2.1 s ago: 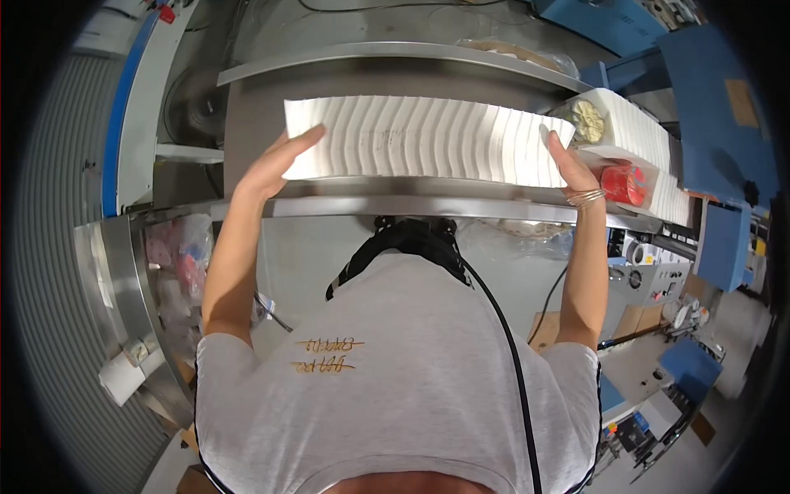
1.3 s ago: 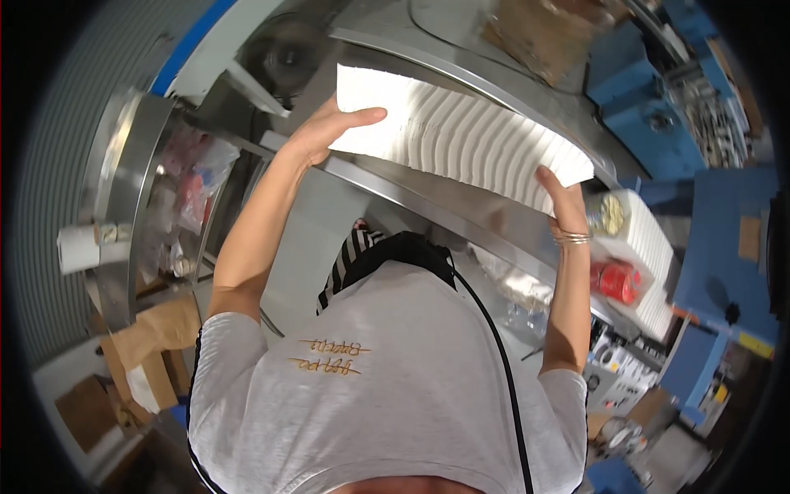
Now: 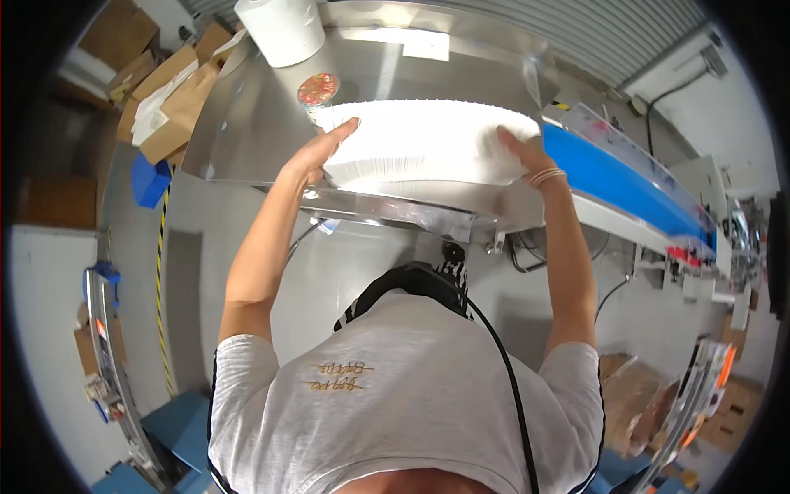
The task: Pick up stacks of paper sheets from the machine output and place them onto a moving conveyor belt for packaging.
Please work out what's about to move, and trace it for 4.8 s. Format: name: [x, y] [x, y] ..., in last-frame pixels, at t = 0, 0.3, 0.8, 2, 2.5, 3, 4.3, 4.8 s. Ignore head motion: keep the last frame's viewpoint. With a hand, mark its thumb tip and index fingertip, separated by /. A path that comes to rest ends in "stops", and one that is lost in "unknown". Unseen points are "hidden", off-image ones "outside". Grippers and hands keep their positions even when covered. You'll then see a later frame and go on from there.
long row of white paper sheets: [426, 142] [417, 124] [457, 120] [438, 142] [434, 143] [445, 137] [459, 131] [449, 126]
small white paper stack: hidden hidden hidden hidden hidden [587, 156] [696, 184] [696, 184]
left hand: [359, 119]/[355, 124] [353, 125]/[312, 134] [431, 164]/[429, 182] [522, 222]/[532, 203] [575, 254]/[573, 245] [521, 194]/[528, 167] [506, 192]/[517, 174] [501, 182]/[509, 159]
right hand: [498, 131]/[500, 134] [481, 91]/[491, 96] [480, 58]/[486, 55] [471, 84]/[457, 64] [530, 187]/[527, 154] [517, 195]/[519, 156] [577, 175]/[585, 149] [591, 166]/[590, 164]

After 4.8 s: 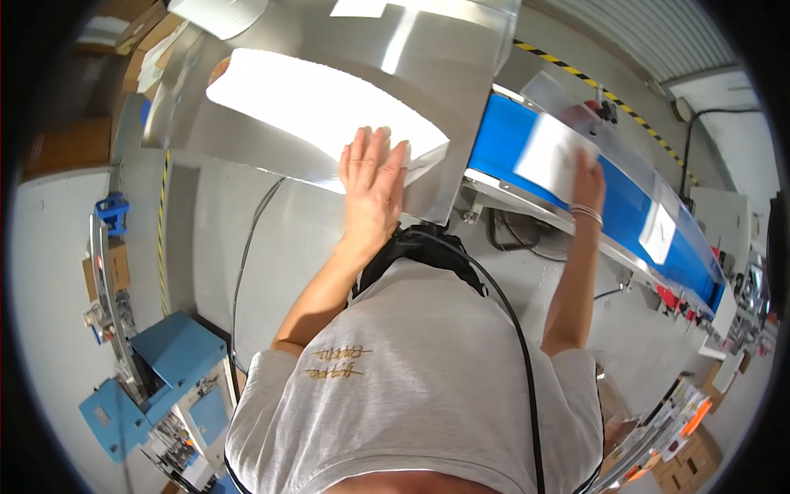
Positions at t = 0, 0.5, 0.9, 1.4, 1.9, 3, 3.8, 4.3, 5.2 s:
long row of white paper sheets: [327, 109] [321, 104] [324, 105] [324, 103] [324, 101] [316, 96] [301, 94] [299, 93] [294, 92]
small white paper stack: [553, 154] [693, 256] [693, 256] [693, 256] [693, 256] hidden hidden hidden hidden
small white paper stack: hidden [433, 159] [557, 150] [631, 201] [631, 201] [631, 201] hidden hidden hidden
small white paper stack: hidden hidden hidden [427, 141] [566, 161] [686, 241] [686, 241] hidden hidden
small white paper stack: hidden hidden hidden hidden hidden [405, 120] [676, 222] stops
small white paper stack: hidden hidden hidden hidden hidden hidden [366, 114] [537, 148] [671, 241]
left hand: [397, 171]/[406, 145] [405, 179]/[419, 165] [397, 164]/[403, 143] [408, 177]/[411, 153] [390, 162]/[403, 145] [385, 163]/[400, 148] [365, 155]/[376, 138] [354, 139]/[360, 115] [343, 136]/[347, 114]
right hand: [576, 159]/[578, 156] [453, 178]/[452, 137] [576, 149]/[582, 155] [445, 172]/[442, 141] [570, 159]/[592, 146] [429, 164]/[427, 127] [421, 150]/[419, 111] [555, 147]/[566, 152] [551, 142]/[564, 147]

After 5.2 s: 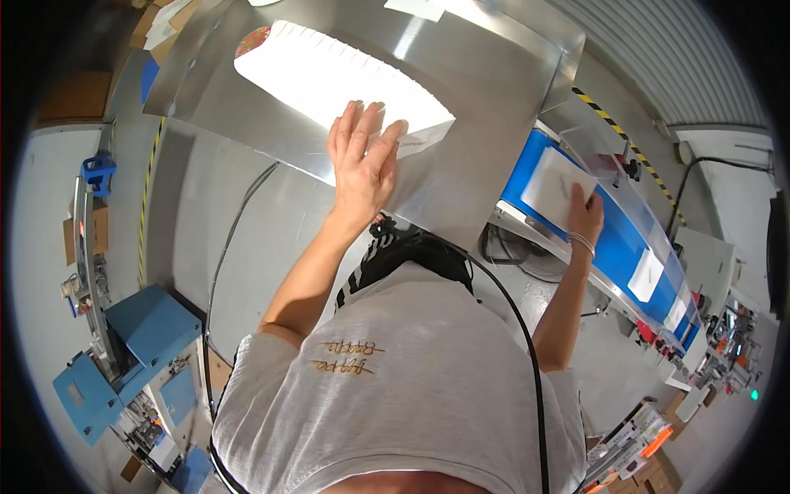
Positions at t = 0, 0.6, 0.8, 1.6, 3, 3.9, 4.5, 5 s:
long row of white paper sheets: [343, 86] [343, 79] [337, 83] [332, 76] [325, 75] [319, 74] stops
small white paper stack: [558, 185] [616, 242] [616, 242] [616, 242] hidden hidden hidden hidden
small white paper stack: hidden [449, 151] [513, 171] [633, 259] [633, 259] hidden hidden hidden
small white paper stack: hidden hidden hidden [421, 131] [648, 279] [648, 279] [648, 279] hidden
small white paper stack: hidden hidden hidden hidden [551, 183] [674, 316] stops
small white paper stack: hidden hidden hidden hidden hidden [546, 180] [644, 273] [644, 273]
small white paper stack: hidden hidden hidden hidden hidden hidden [404, 129] [546, 176]
left hand: [389, 148]/[401, 127] [400, 151]/[406, 126] [383, 144]/[388, 117] [385, 146]/[398, 126] [361, 126]/[369, 104] [347, 119]/[355, 98] [350, 120]/[360, 108] [341, 112]/[350, 89]
right hand: [576, 185]/[585, 189] [453, 157]/[453, 126] [536, 164]/[538, 171] [433, 145]/[430, 109] [575, 184]/[578, 191] [560, 179]/[569, 183] [403, 125]/[402, 86] [569, 176]/[574, 179]

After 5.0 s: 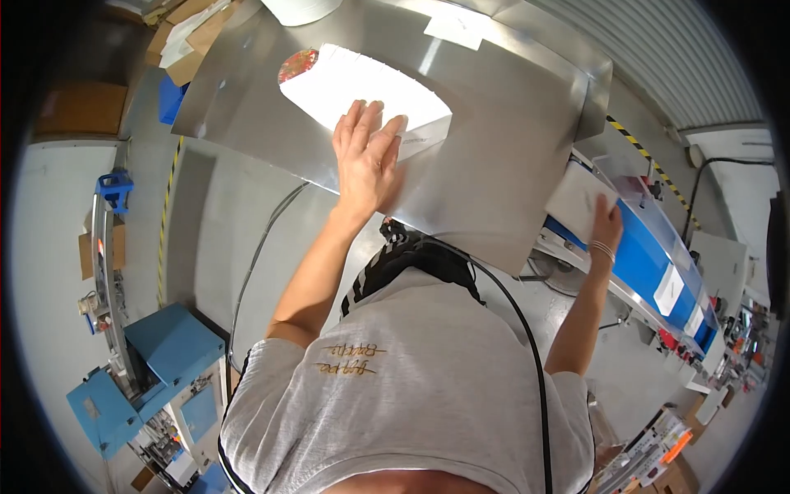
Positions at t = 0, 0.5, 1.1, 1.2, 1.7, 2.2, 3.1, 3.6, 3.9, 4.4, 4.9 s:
long row of white paper sheets: [365, 99] [359, 90] [359, 92] [361, 92] [360, 84] [351, 93] [342, 85] stops
small white paper stack: [580, 200] [668, 276] [668, 276] [668, 276] [668, 276] [668, 276] hidden hidden hidden hidden hidden
small white paper stack: hidden [422, 116] [578, 197] [602, 205] [602, 205] [602, 205] [602, 205] [602, 205] hidden hidden hidden
small white paper stack: hidden hidden hidden hidden [399, 113] [568, 184] [608, 202] stops
small white paper stack: hidden hidden hidden hidden hidden hidden [356, 86] [528, 164] [571, 187] [608, 194] [608, 194]
small white paper stack: hidden hidden hidden hidden hidden hidden hidden hidden hidden [361, 81] [574, 184]
left hand: [391, 141]/[402, 119] [401, 154]/[413, 134] [385, 140]/[397, 121] [384, 139]/[396, 123] [391, 133]/[382, 98] [356, 121]/[365, 101] [365, 133]/[378, 117] [357, 119]/[364, 99] [356, 119]/[364, 103] [357, 113]/[345, 82] [342, 110]/[351, 93]
right hand: [596, 196]/[599, 198] [460, 153]/[464, 116] [605, 209]/[620, 215] [573, 186]/[598, 172] [454, 142]/[456, 126] [586, 188]/[595, 195] [412, 127]/[416, 96] [556, 169]/[558, 167] [580, 179]/[606, 178] [405, 117]/[409, 99] [588, 186]/[615, 194]

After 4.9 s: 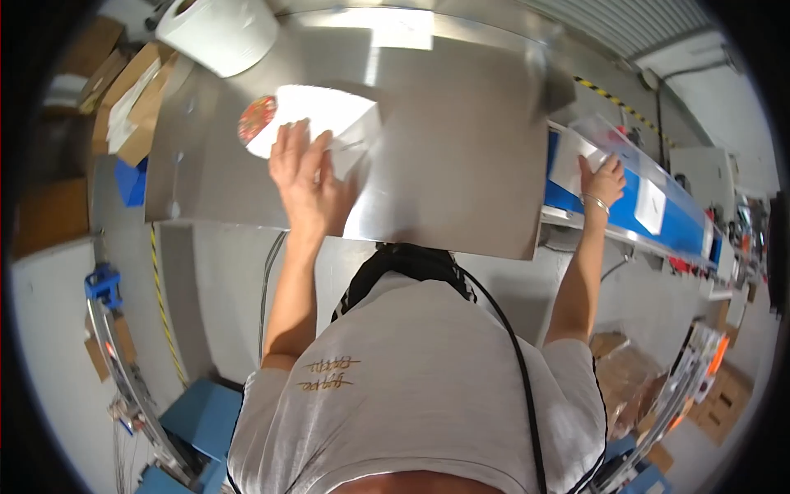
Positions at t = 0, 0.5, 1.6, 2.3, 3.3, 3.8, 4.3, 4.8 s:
long row of white paper sheets: [316, 123] [307, 115] [293, 114] [285, 112] [425, 152] [438, 157] [426, 150] hidden
small white paper stack: [578, 163] [608, 181] [608, 181] [608, 181] hidden hidden hidden hidden
small white paper stack: hidden [356, 140] [607, 180] [607, 180] [607, 180] hidden hidden hidden
small white paper stack: hidden hidden [339, 127] [562, 159] [562, 159] [562, 159] [562, 159] hidden
small white paper stack: hidden hidden hidden [302, 119] [540, 153] [616, 182] stops
small white paper stack: hidden hidden hidden hidden hidden hidden [470, 161] [497, 167]
left hand: [323, 155]/[329, 134] [334, 149]/[317, 119] [302, 139]/[289, 115] [294, 143]/[299, 127] [407, 169]/[400, 148] [426, 184]/[429, 165] [422, 185]/[432, 170] [421, 177]/[400, 156]
right hand: [585, 157]/[611, 158] [380, 137]/[376, 117] [362, 123]/[363, 114] [423, 123]/[423, 94] [553, 144]/[554, 146] [504, 160]/[510, 136] [465, 168]/[462, 137] [501, 158]/[496, 142]

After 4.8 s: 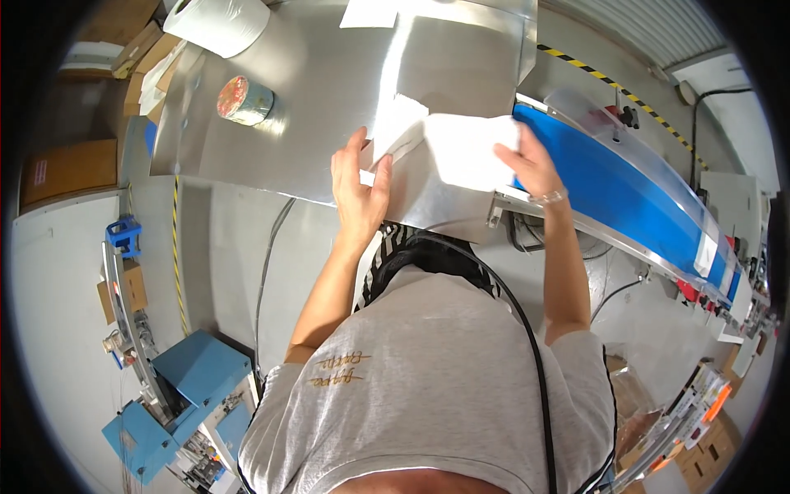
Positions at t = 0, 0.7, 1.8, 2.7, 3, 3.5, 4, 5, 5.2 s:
small white paper stack: [472, 151] [660, 217] [660, 217] hidden hidden hidden hidden hidden hidden
small white paper stack: [395, 130] [464, 171] [652, 202] hidden hidden hidden hidden hidden hidden
left hand: [388, 159]/[364, 134] [436, 175]/[445, 159] [451, 168]/[458, 157] [485, 246]/[504, 232] [440, 410]/[456, 413] [412, 476]/[425, 483] [415, 489]/outside [326, 489]/[328, 490] [320, 483]/[322, 483]
right hand: [494, 146]/[493, 128] [480, 190]/[479, 139] [601, 242]/[619, 246] [347, 340]/[347, 339] [317, 364]/[317, 361] [325, 354]/[323, 350] [331, 408]/[332, 404] [283, 415]/[283, 414] [285, 422]/[285, 419]

